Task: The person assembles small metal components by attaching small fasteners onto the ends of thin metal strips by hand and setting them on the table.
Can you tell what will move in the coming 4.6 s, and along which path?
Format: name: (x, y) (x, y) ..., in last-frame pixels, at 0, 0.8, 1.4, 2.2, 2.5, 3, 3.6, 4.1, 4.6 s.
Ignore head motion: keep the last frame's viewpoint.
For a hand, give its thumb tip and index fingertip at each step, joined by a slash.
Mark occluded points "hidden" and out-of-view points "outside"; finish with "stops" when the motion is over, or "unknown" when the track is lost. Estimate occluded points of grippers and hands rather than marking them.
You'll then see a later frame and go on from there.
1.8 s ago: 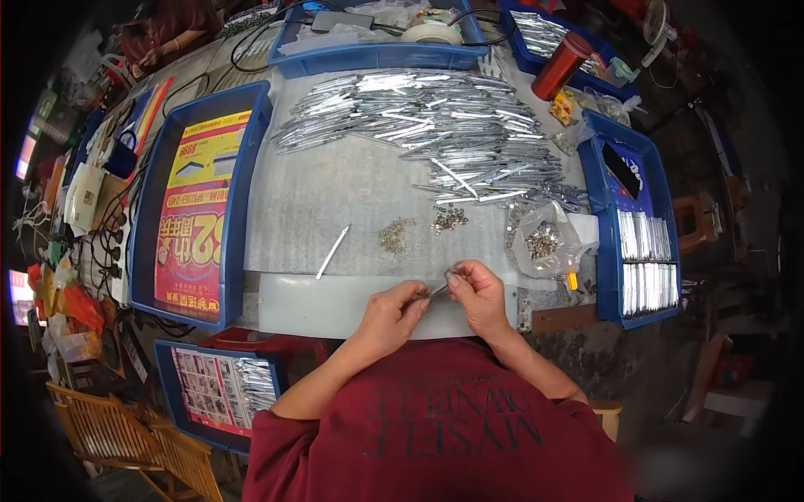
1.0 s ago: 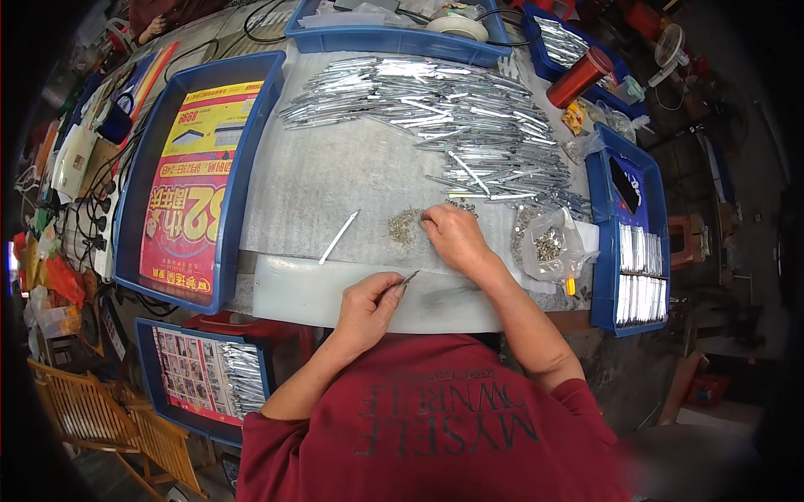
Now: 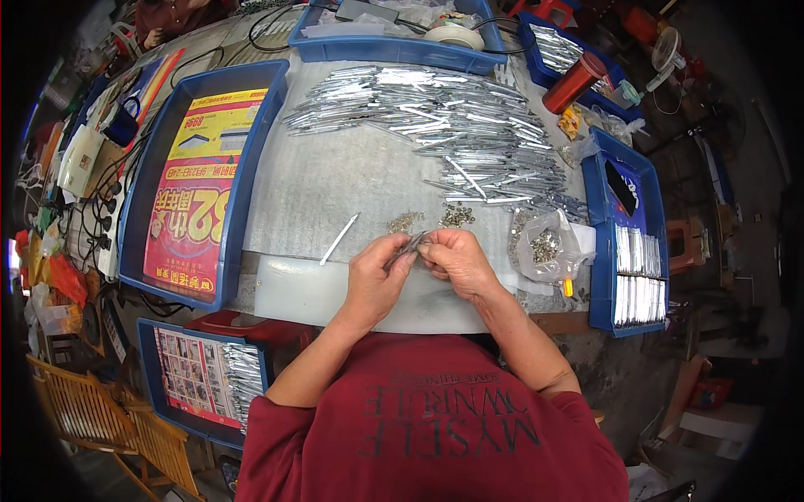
thin silver metal strip: (411, 245) (417, 246) (421, 250) (425, 250) (426, 249) (428, 252) (427, 252) (430, 254) (419, 256)
left hand: (409, 254)/(407, 239) (412, 259)/(412, 243) (417, 257)/(418, 247) (420, 259)/(417, 251) (422, 259)/(421, 251) (425, 261)/(424, 254) (425, 262)/(425, 254) (426, 262)/(427, 254) (415, 266)/(415, 259)
right hand: (422, 246)/(422, 253) (424, 253)/(421, 259) (436, 253)/(440, 250) (431, 252)/(429, 252) (431, 252)/(430, 254) (435, 251)/(433, 254) (439, 249)/(432, 256) (440, 251)/(439, 260) (472, 230)/(473, 224)

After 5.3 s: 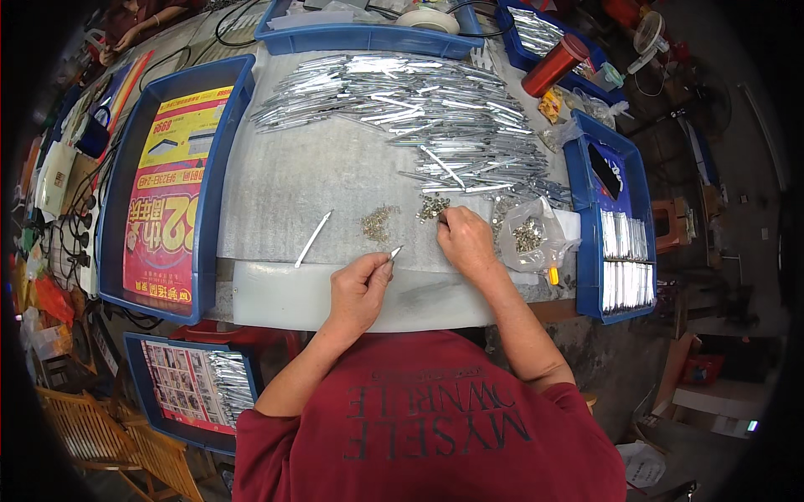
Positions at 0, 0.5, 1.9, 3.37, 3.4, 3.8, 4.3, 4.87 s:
thin silver metal strip: (393, 254) hidden (409, 241) (421, 246) (421, 246) (421, 242) stops
right hand: (444, 224)/(449, 221) (450, 223)/(453, 219) (431, 236)/(429, 239) (431, 240)/(420, 249) (431, 239)/(421, 249) (430, 234)/(424, 244) (436, 228)/(427, 241) (436, 229)/(428, 233)

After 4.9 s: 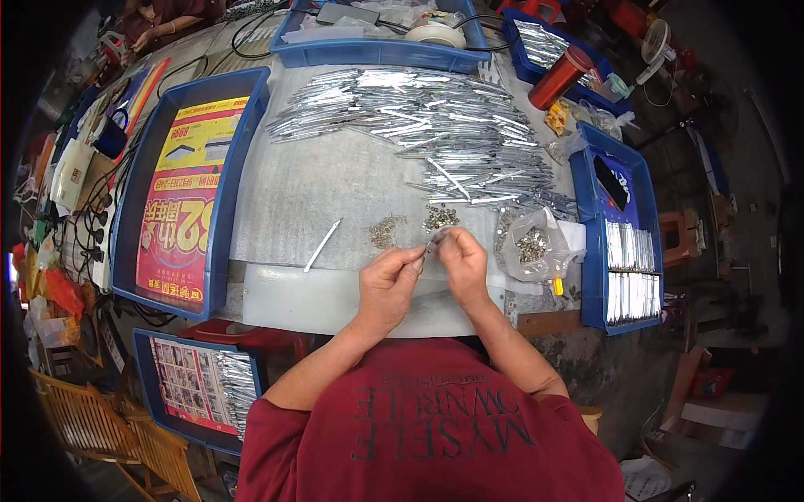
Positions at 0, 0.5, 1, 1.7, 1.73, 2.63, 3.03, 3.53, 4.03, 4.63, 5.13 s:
thin silver metal strip: (426, 248) (427, 250) (427, 250) (435, 265) (436, 265) (407, 292) (445, 293) (415, 301) (376, 266) (332, 223) (324, 205)
left hand: (418, 262)/(424, 249) (420, 263)/(425, 250) (420, 262)/(424, 248) (428, 272)/(432, 261) (427, 273)/(431, 262) (385, 302)/(402, 292) (429, 313)/(442, 298) (396, 323)/(413, 306) (371, 258)/(385, 241) (324, 235)/(326, 222) (318, 213)/(317, 196)
right hand: (441, 239)/(434, 242) (438, 240)/(434, 244) (430, 251)/(434, 250) (442, 259)/(443, 264) (443, 260)/(444, 266) (469, 272)/(469, 269) (473, 272)/(472, 272) stops

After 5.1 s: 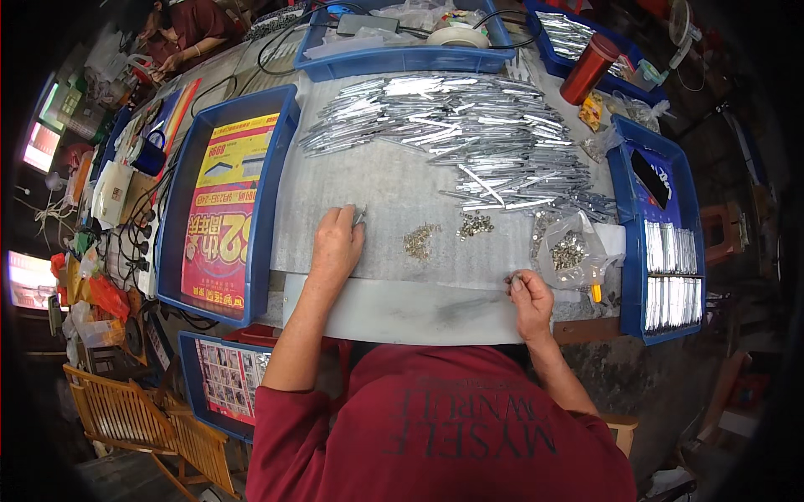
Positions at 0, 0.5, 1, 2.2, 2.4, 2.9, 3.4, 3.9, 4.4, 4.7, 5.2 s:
thin silver metal strip: (359, 216) (346, 233) stops
thin silver metal strip: hidden (438, 150) (429, 164) (436, 287) (433, 287) (423, 285) (420, 286) (415, 272) (430, 252) (424, 258) (422, 260)
left hand: (355, 223)/(354, 206) (430, 159)/(431, 151) (415, 173)/(413, 166) (430, 295)/(436, 292) (425, 295)/(431, 292) (416, 295)/(422, 290) (414, 296)/(421, 291) (410, 283)/(415, 276) (431, 263)/(428, 247) (424, 268)/(422, 254) (421, 269)/(420, 256)
right hand: (513, 280)/(509, 281) (508, 279)/(505, 279) (505, 279)/(503, 279) (460, 239)/(450, 226) (457, 244)/(445, 233) (464, 250)/(464, 243) (457, 241)/(454, 240) (455, 240)/(456, 237) (456, 245)/(456, 245) (463, 247)/(465, 244) (464, 244)/(468, 244)

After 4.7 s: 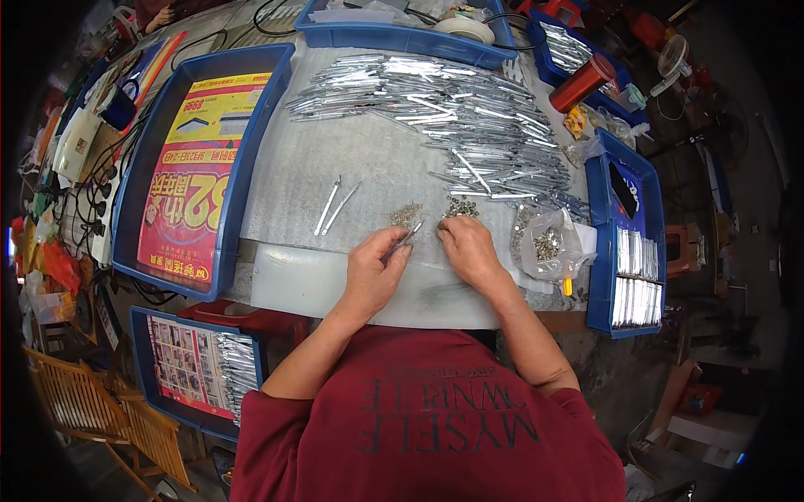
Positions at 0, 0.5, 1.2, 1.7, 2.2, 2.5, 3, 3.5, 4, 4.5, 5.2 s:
thin silver metal strip: (407, 237) (404, 240) (424, 238) (427, 243) (430, 243) (429, 242) (433, 246) (433, 245) (431, 244) (384, 229) (387, 237)
left hand: (407, 248)/(405, 233) (402, 249)/(402, 235) (424, 250)/(423, 230) (420, 254)/(424, 236) (424, 252)/(425, 237) (428, 248)/(436, 244) (430, 255)/(437, 250) (429, 253)/(432, 247) (428, 253)/(433, 248) (386, 237)/(391, 231) (384, 247)/(390, 242)
right hand: (444, 231)/(445, 229) (444, 229)/(447, 229) (434, 239)/(426, 245) (434, 250)/(428, 254) (438, 252)/(434, 255) (447, 249)/(448, 247) (447, 247)/(450, 248) (445, 246)/(449, 247) (447, 248)/(446, 245) (450, 242)/(450, 239) (438, 213)/(436, 213)

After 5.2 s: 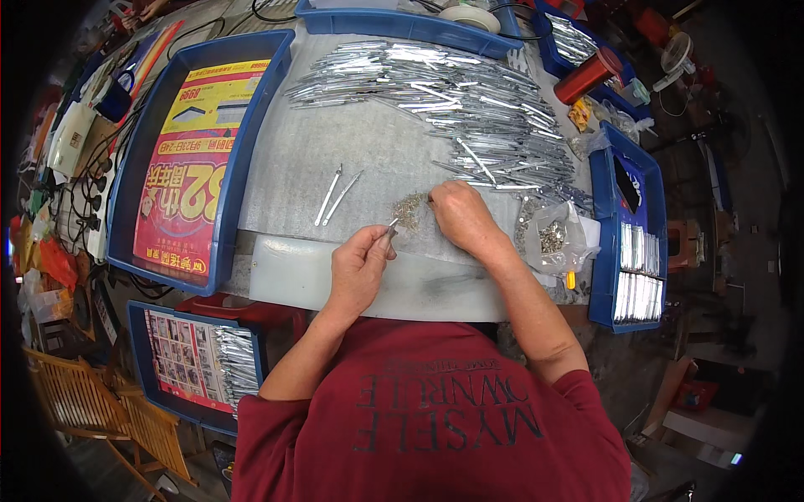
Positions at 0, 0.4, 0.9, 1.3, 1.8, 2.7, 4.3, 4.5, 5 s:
thin silver metal strip: (389, 227) (387, 224) (410, 226) (414, 228) (417, 228) (426, 232) (425, 238) (427, 238) (410, 234)
left hand: (387, 237)/(393, 232) (384, 234)/(390, 228) (412, 238)/(410, 218) (412, 242)/(411, 224) (421, 241)/(422, 225) (421, 245)/(422, 234) (424, 249)/(427, 238) (425, 249)/(428, 240) (411, 247)/(413, 238)
right hand: (442, 203)/(440, 203) (442, 202)/(441, 200) (425, 229)/(414, 232) (424, 236)/(419, 237) (438, 237)/(439, 235) (438, 235)/(439, 233) (441, 231)/(442, 236) (437, 234)/(443, 237) (481, 211)/(483, 206)

